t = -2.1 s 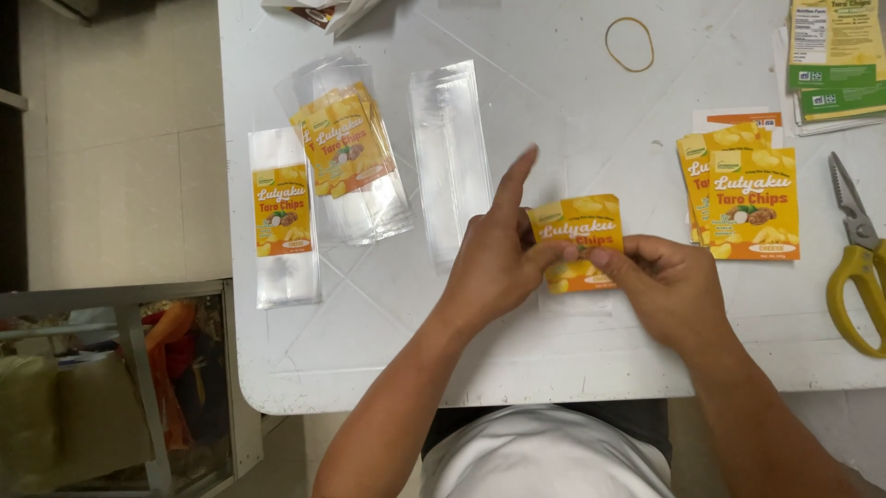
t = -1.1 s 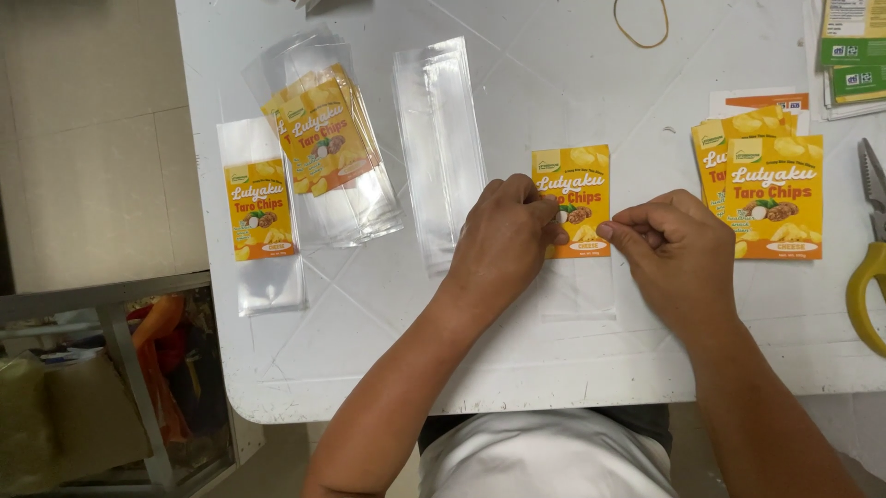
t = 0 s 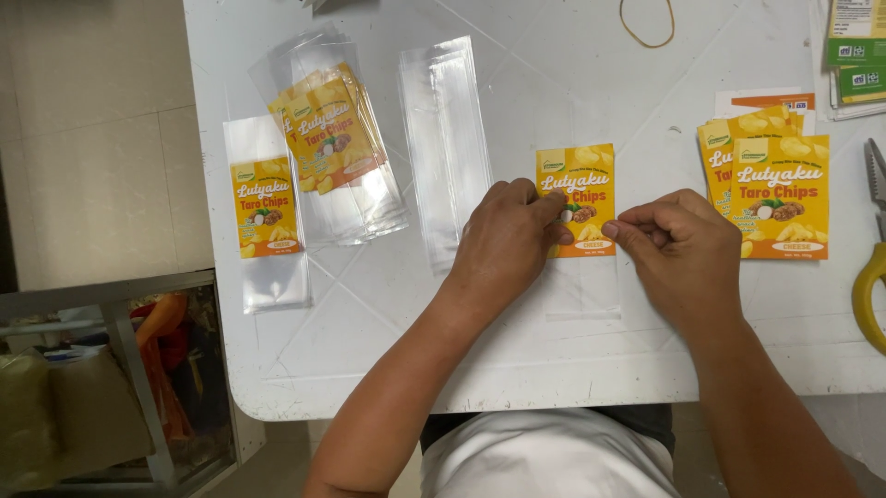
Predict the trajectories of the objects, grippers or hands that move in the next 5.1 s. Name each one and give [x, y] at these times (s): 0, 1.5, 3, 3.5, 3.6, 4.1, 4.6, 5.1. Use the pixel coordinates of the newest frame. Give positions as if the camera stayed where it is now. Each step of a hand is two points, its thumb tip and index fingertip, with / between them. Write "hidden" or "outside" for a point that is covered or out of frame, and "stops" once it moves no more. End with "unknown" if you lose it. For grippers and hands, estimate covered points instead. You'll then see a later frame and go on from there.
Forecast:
yellow taro chips label: [576, 201] [574, 206] [607, 197] [578, 209] [573, 211] [573, 280] [564, 309] hidden
clear plastic bag: [579, 213] [579, 213] [579, 213] [573, 211] [572, 211] [590, 264] [578, 296] [585, 179]
white backing paper: hidden hidden [553, 172] [499, 359] [491, 364] [490, 278] outside outside
left hand: [564, 224]/[550, 216] [564, 230]/[562, 207] [579, 191]/[538, 121] [467, 376]/[455, 345] [454, 383]/[442, 367] [408, 334]/[418, 310] outside [353, 360]/[367, 347]
right hand: [609, 224]/[620, 223] [584, 171]/[631, 137] [608, 160]/[597, 156] [548, 257]/[601, 155] [547, 255]/[598, 163] [536, 365]/[553, 310] [535, 424]/[550, 344] [598, 260]/[588, 209]

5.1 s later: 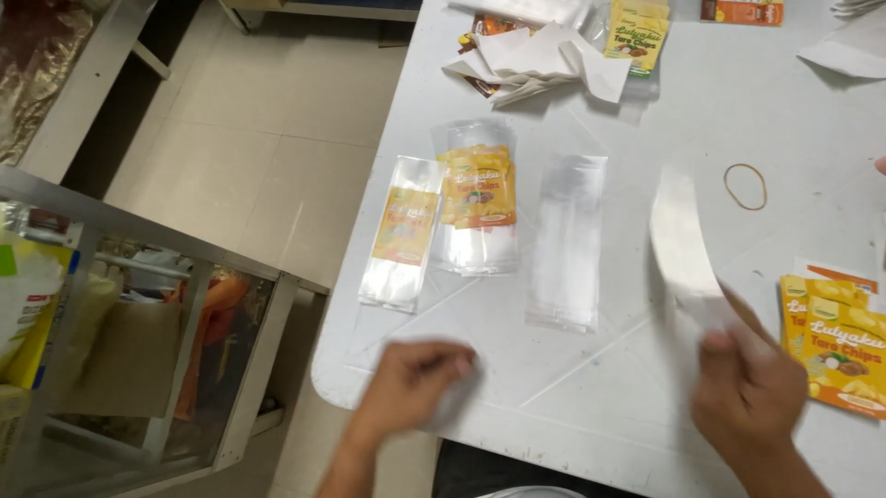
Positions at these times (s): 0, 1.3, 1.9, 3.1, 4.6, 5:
clear plastic bag: [695, 277] [508, 198] stops
yellow taro chips label: [844, 354] [836, 351] [881, 365] [668, 380] [670, 363] [672, 360]
clear plastic bag: hidden [609, 235] [678, 340] [734, 338] stops
left hand: [463, 360]/[474, 354] [586, 298]/[594, 293] [698, 432]/[682, 416] [727, 381]/[692, 380] [726, 375]/[692, 373] [727, 374]/[696, 372]
right hand: [708, 335]/[704, 294] [847, 352]/outside outside [721, 398]/[740, 388] [725, 389]/[749, 390] [728, 389]/[758, 390]

